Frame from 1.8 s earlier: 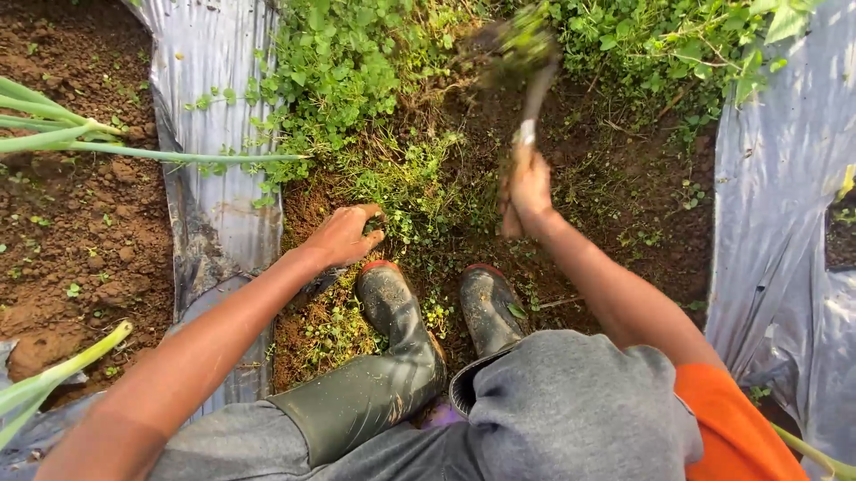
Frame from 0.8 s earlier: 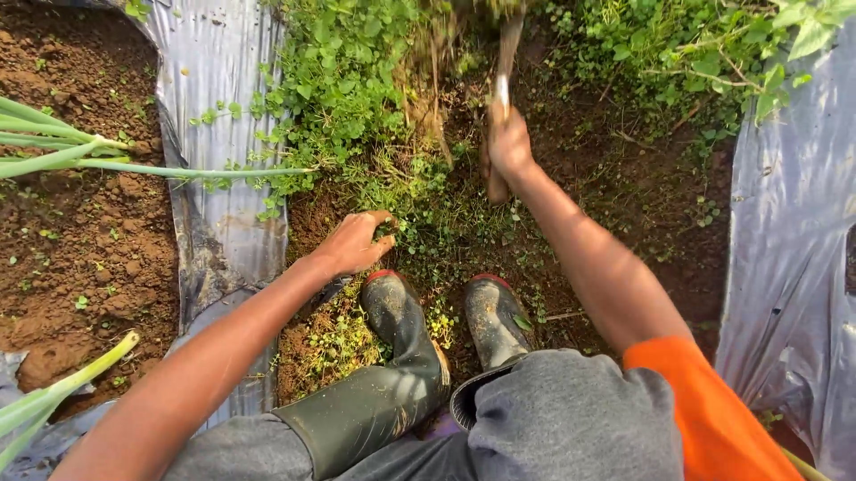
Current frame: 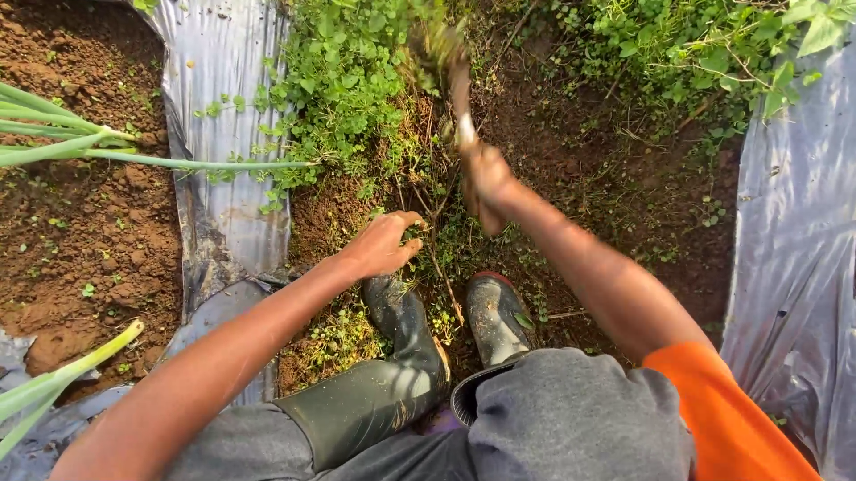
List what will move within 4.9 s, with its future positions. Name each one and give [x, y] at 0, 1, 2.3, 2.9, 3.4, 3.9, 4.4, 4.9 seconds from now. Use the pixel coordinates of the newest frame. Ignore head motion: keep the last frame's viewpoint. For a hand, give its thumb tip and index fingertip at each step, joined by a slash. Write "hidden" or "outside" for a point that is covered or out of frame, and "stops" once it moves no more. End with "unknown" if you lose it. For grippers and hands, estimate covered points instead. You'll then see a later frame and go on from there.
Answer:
curved sickle with wooden handle: [465, 128] [554, 108] outside outside [519, 120] [514, 111] [480, 197] [504, 133]
left hand: [415, 247]/[422, 224] [385, 248]/[396, 227] [378, 237]/[382, 218] [388, 230]/[389, 219] [380, 236]/[385, 221] [380, 234]/[384, 219] [380, 238]/[384, 223] [384, 242]/[387, 225]
right hand: [474, 143]/[464, 164] [550, 122]/[528, 136] [568, 9]/[552, 31] [554, 2]/[543, 16] [515, 138]/[507, 157] [510, 130]/[504, 146] [477, 209]/[474, 228] [501, 147]/[492, 167]

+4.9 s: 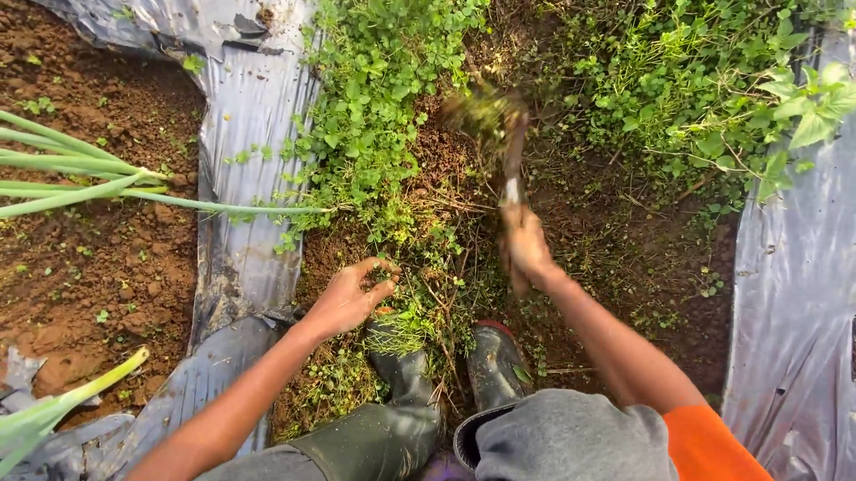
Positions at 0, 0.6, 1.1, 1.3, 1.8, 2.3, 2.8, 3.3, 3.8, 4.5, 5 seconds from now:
curved sickle with wooden handle: [512, 191] [484, 191] [506, 220] [462, 228] [571, 190] [497, 303] [500, 303] [495, 284] [518, 185] [490, 185] [525, 174]
left hand: [390, 289]/[394, 271] [389, 294]/[395, 277] [388, 296]/[394, 277] [389, 297]/[394, 280] [392, 299]/[396, 282] [400, 243]/[421, 223] [430, 272]/[456, 233] [422, 282]/[437, 237] [336, 274]/[340, 240] [296, 227]/[301, 230] [319, 175]/[313, 136]
right hand: [508, 205]/[499, 221] [483, 205]/[471, 221] [507, 231]/[492, 247] [467, 238]/[457, 253] [563, 200]/[545, 217] [498, 326]/[504, 330] [513, 334]/[518, 317] [492, 310]/[499, 307] [501, 202]/[532, 176] [360, 199]/[340, 191] [507, 172]/[551, 154]

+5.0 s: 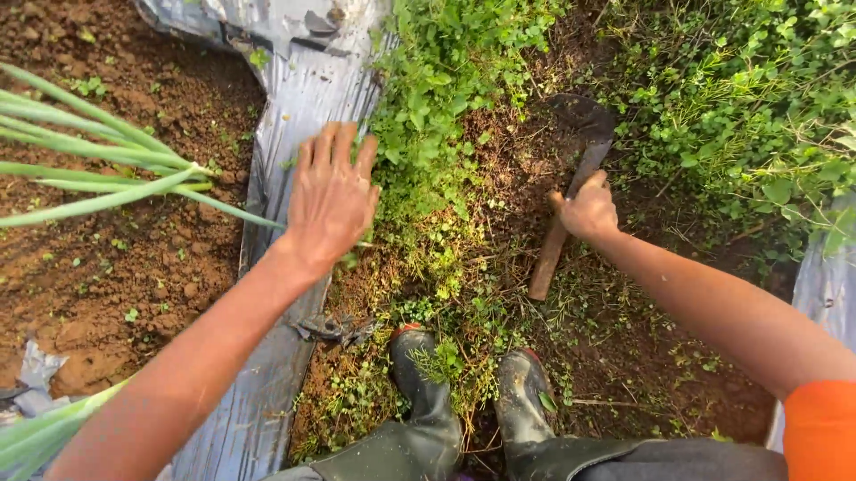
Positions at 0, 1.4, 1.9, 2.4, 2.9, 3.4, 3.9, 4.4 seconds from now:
curved sickle with wooden handle: [570, 200] [567, 64] [588, 38] [567, 75] [541, 110] [542, 115] [534, 125] [533, 155]
bunch of leafy green weeds: [421, 140] [455, 88] [461, 82] [469, 93] [466, 94] [466, 101] [459, 111] [461, 137]
left hand: [370, 187]/[369, 146] [430, 47]/[447, 41] [434, 46]/[429, 34] [439, 67]/[445, 64] [416, 71]/[427, 35] [409, 77]/[427, 55] [445, 124]/[451, 110] [437, 145]/[450, 136]
right hand: [549, 196]/[595, 181] [570, 44]/[565, 52] [585, 12]/[572, 26] [552, 56]/[541, 75] [524, 96]/[514, 111] [523, 97]/[523, 119] [515, 111]/[512, 126] [516, 155]/[516, 174]

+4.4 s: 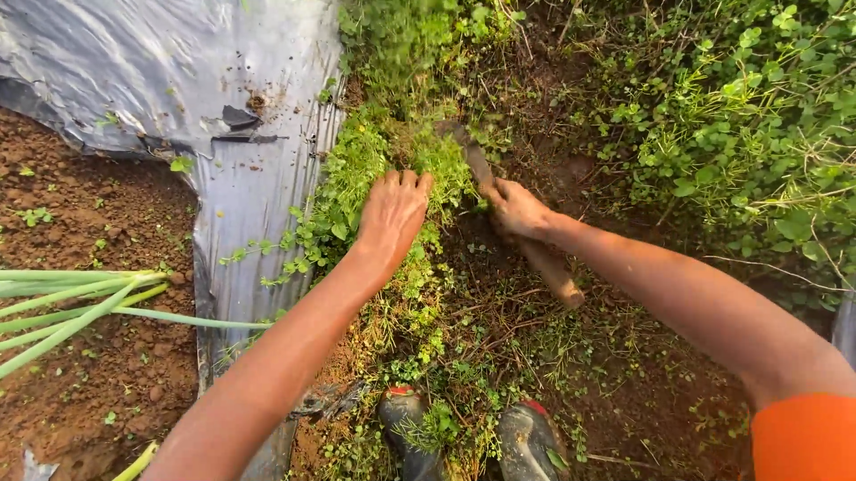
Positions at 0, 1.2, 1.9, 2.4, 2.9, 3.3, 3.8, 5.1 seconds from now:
curved sickle with wooden handle: [498, 203] [495, 124] [512, 259] [511, 252] [484, 147] [478, 157] [483, 142] [474, 205]
bunch of leafy green weeds: [428, 184] [437, 211] [452, 274] [453, 287] [417, 207] [414, 214] [412, 218] [413, 192]
left hand: [403, 196]/[417, 184] [418, 179]/[432, 183] [420, 250]/[426, 253] [424, 306]/[437, 289] [365, 222]/[375, 195] [375, 232]/[378, 205] [376, 238]/[382, 213] [389, 223]/[371, 180]
right hand: [484, 200]/[490, 217] [489, 103]/[481, 119] [485, 261]/[492, 270] [489, 252]/[489, 247] [475, 119]/[466, 135] [472, 128]/[461, 143] [479, 116]/[468, 134] [457, 183]/[459, 202]

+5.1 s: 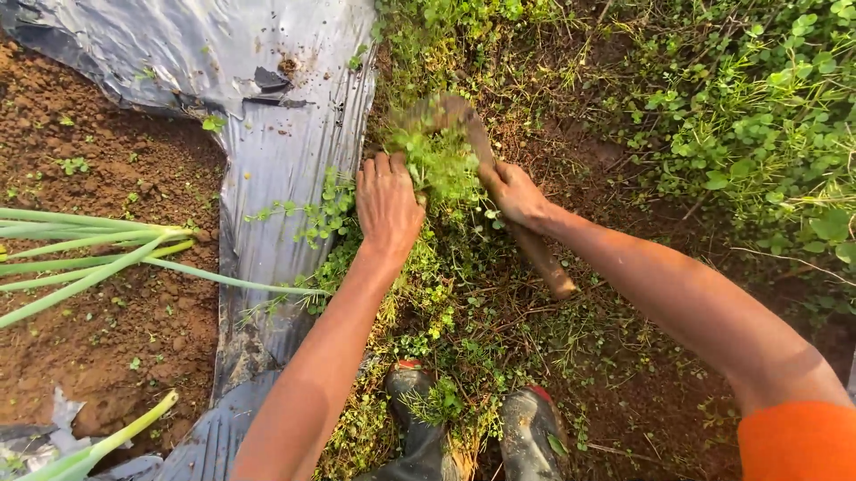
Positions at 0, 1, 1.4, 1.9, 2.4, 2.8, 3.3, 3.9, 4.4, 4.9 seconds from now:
curved sickle with wooden handle: [499, 191] [500, 245] [501, 208] [495, 228] [474, 228] [490, 207] [502, 217] [486, 225] [488, 220] [512, 215]
bunch of leafy green weeds: [439, 174] [437, 243] [442, 244] [434, 245] [429, 255] [434, 277] [421, 279] [419, 278] [438, 289] [467, 320]
left hand: [412, 203]/[397, 159] [408, 259]/[410, 227] [420, 270]/[410, 237] [402, 277]/[391, 250] [393, 274]/[390, 252] [402, 304]/[397, 275] [390, 320]/[332, 259] [382, 316]/[365, 278] [399, 324]/[389, 287] [425, 348]/[427, 321]
right hand: [483, 168]/[483, 187] [485, 251]/[477, 235] [491, 199]/[482, 213] [480, 219]/[478, 232] [454, 223]/[454, 229] [480, 179]/[468, 200] [490, 193]/[483, 211] [473, 200]/[465, 216] [476, 194]/[473, 215] [504, 188]/[496, 207]

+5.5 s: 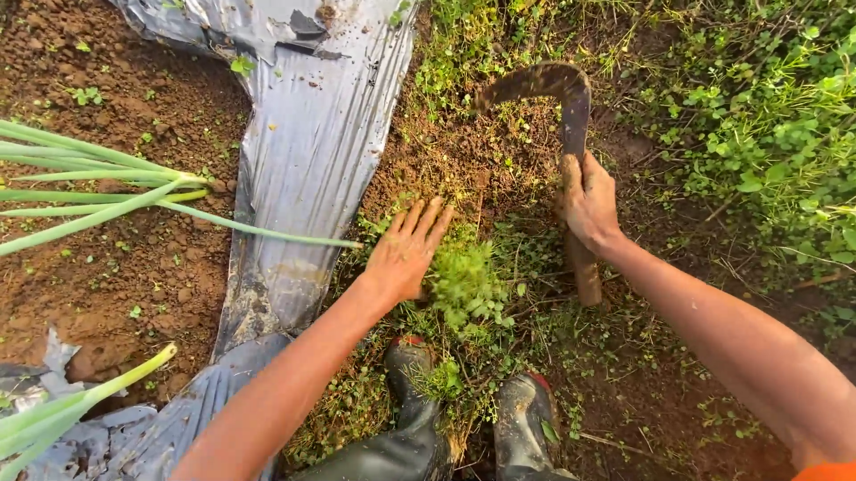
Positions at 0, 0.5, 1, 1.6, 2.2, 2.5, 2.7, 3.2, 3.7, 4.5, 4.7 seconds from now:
curved sickle with wooden handle: [574, 180] [516, 208] [535, 206] [534, 201] [583, 202] stops
bunch of leafy green weeds: [465, 287] [463, 315] [447, 316] [457, 333] [433, 312] [433, 312] [431, 330] [449, 345] [441, 318] [355, 299] [371, 321]
left hand: [406, 284]/[448, 210] [411, 301]/[435, 270] [381, 279]/[417, 240] [407, 328]/[425, 297] [384, 265]/[394, 213] [370, 243]/[382, 233] [400, 300]/[404, 294] [436, 351]/[418, 267] [425, 302]/[421, 249] [336, 318]/[333, 278] [298, 317]/[301, 289]
right hand: [572, 159]/[556, 174] [499, 198]/[501, 201] [528, 180]/[516, 192] [530, 177]/[518, 195] [579, 181]/[583, 171] [474, 248]/[477, 207] [464, 283]/[460, 244] [472, 313]/[447, 254] [467, 289]/[472, 236] [458, 154]/[411, 164] [472, 214]/[453, 174]

